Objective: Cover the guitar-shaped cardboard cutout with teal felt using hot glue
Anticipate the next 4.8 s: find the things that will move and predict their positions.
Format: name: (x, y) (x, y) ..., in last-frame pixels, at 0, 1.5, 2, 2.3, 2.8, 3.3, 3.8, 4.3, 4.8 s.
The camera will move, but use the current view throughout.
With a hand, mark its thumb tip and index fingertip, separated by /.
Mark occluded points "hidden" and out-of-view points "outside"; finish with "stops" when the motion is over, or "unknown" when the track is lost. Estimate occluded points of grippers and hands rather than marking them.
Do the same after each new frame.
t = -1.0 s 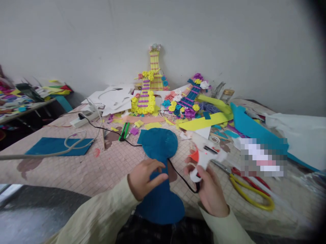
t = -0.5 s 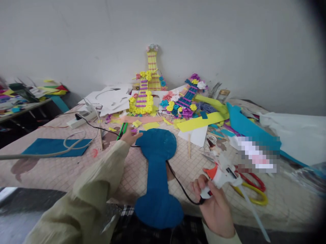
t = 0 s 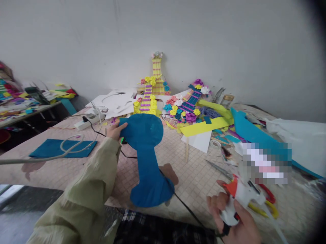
teal felt-covered guitar cutout: (146, 155) (148, 119) (174, 125) (171, 130) (172, 138) (173, 137) (173, 137) (172, 135) (171, 139)
white hot glue gun: (242, 194) (260, 163) (199, 126) (205, 124) (204, 128) (203, 130) (202, 130) (203, 128) (201, 130)
left hand: (128, 124)/(127, 122) (119, 122)/(120, 121) (166, 136)/(161, 133) (169, 145)/(163, 140) (168, 163)/(167, 164) (174, 154)/(175, 148) (172, 150)/(175, 148) (162, 149)/(169, 137) (173, 170)/(174, 151)
right hand: (235, 200)/(227, 188) (231, 159)/(227, 159) (191, 131)/(190, 127) (198, 131)/(195, 137) (198, 133)/(194, 140) (197, 133)/(195, 140) (197, 132)/(194, 138) (200, 131)/(196, 136) (197, 131)/(190, 133)

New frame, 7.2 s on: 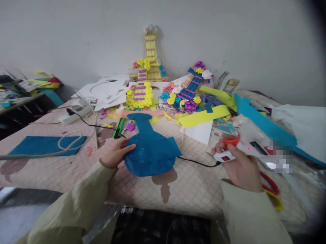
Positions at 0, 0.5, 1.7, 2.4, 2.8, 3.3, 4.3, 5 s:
teal felt-covered guitar cutout: (149, 148) (152, 151) (153, 153) (170, 167) (166, 158) (165, 158) (166, 158) (163, 161)
white hot glue gun: (247, 141) (238, 137) (222, 137) (266, 109) (210, 119) (205, 124) (208, 128) (206, 130)
left hand: (138, 145)/(136, 142) (181, 157)/(174, 152) (168, 140)/(169, 135) (172, 130)/(166, 136) (171, 137)/(167, 129) (174, 133)/(175, 128) (176, 122)/(174, 128) (174, 127)/(173, 131)
right hand: (229, 144)/(228, 140) (223, 142)/(221, 138) (211, 144)/(208, 145) (234, 110)/(228, 112) (201, 119)/(194, 121) (196, 124)/(190, 127) (204, 129)/(191, 124) (201, 132)/(186, 136)

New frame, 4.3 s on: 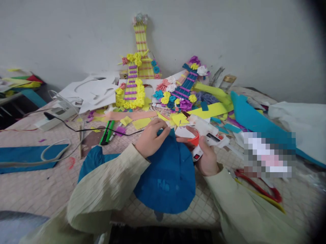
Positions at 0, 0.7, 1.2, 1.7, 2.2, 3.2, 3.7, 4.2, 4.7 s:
teal felt-covered guitar cutout: (159, 171) (156, 175) (152, 177) stops
white hot glue gun: (206, 134) (213, 139) (198, 135) (196, 132) (190, 142) (186, 146) stops
left hand: (170, 128)/(168, 134) (167, 132)/(166, 138) (161, 139)/(159, 146) (161, 144)/(159, 151) stops
right hand: (201, 135)/(187, 129) (199, 140)/(181, 144) (194, 142)/(180, 143) (199, 140)/(194, 144) (193, 154)/(190, 150) (189, 158)/(189, 156) stops

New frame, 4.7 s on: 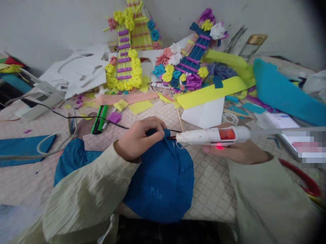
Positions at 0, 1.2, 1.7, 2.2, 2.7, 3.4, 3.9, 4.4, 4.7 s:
teal felt-covered guitar cutout: (154, 175) (154, 173) (155, 173) (152, 176) (146, 197) (144, 205) (144, 199) stops
white hot glue gun: (213, 137) (224, 148) (228, 155) (215, 134) (205, 119) (190, 125) stops
flat wooden craft stick: (180, 120) (180, 120) (180, 120) (180, 120) (180, 120) (174, 131) (179, 132) (202, 148) (194, 165)
left hand: (163, 132)/(162, 140) (164, 132)/(162, 139) (164, 131)/(161, 139) (162, 131)/(159, 139) (167, 146)/(165, 155) (162, 151)/(162, 157) (161, 149)/(160, 154) (159, 148)/(161, 152) (161, 143)/(162, 152)
right hand: (203, 149)/(202, 145) (215, 158)/(222, 161) (222, 164)/(236, 170) unknown

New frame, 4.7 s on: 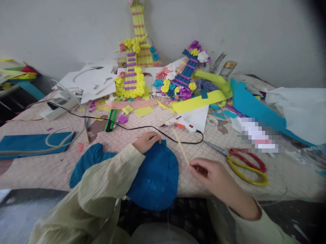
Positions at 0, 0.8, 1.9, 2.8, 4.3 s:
flat wooden craft stick: (181, 146) (169, 157) (172, 155) (193, 161) (193, 161)
left hand: (160, 136)/(160, 144) (159, 156)/(168, 153) (161, 153)/(155, 139) (161, 154)/(154, 141) (157, 164)/(155, 142)
right hand: (190, 168)/(189, 172) (179, 174)/(171, 166) (184, 176)/(175, 167) (182, 146)/(181, 143) (203, 141)/(203, 123)

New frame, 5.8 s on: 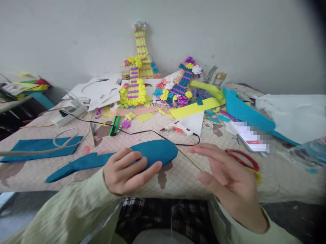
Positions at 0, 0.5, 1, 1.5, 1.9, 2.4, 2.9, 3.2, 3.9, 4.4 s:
teal felt-covered guitar cutout: (135, 155) (138, 156) (139, 160) (139, 160) (139, 160) (139, 160) (139, 160) (140, 159) (139, 166) (144, 161)
flat wooden craft stick: (191, 160) (191, 160) (191, 160) (191, 160) (191, 160) (191, 160) (191, 160) (191, 160) (191, 163) (175, 166)
left hand: (145, 169)/(163, 166) (163, 178)/(162, 165) (168, 172)/(173, 172) (142, 173)/(139, 184) (146, 202)/(147, 187) (159, 184)/(158, 176) (155, 173)/(156, 175) (137, 181)/(143, 167) (138, 179)/(146, 168) (141, 166)/(151, 159)
right hand: (197, 174)/(195, 152) (187, 176)/(177, 166) (181, 188)/(172, 175) (186, 189)/(188, 191) (169, 177)/(165, 175) (167, 179)/(164, 176) (168, 178)/(164, 176) (176, 171)/(170, 167) (200, 178)/(199, 169) (187, 181)/(183, 176)

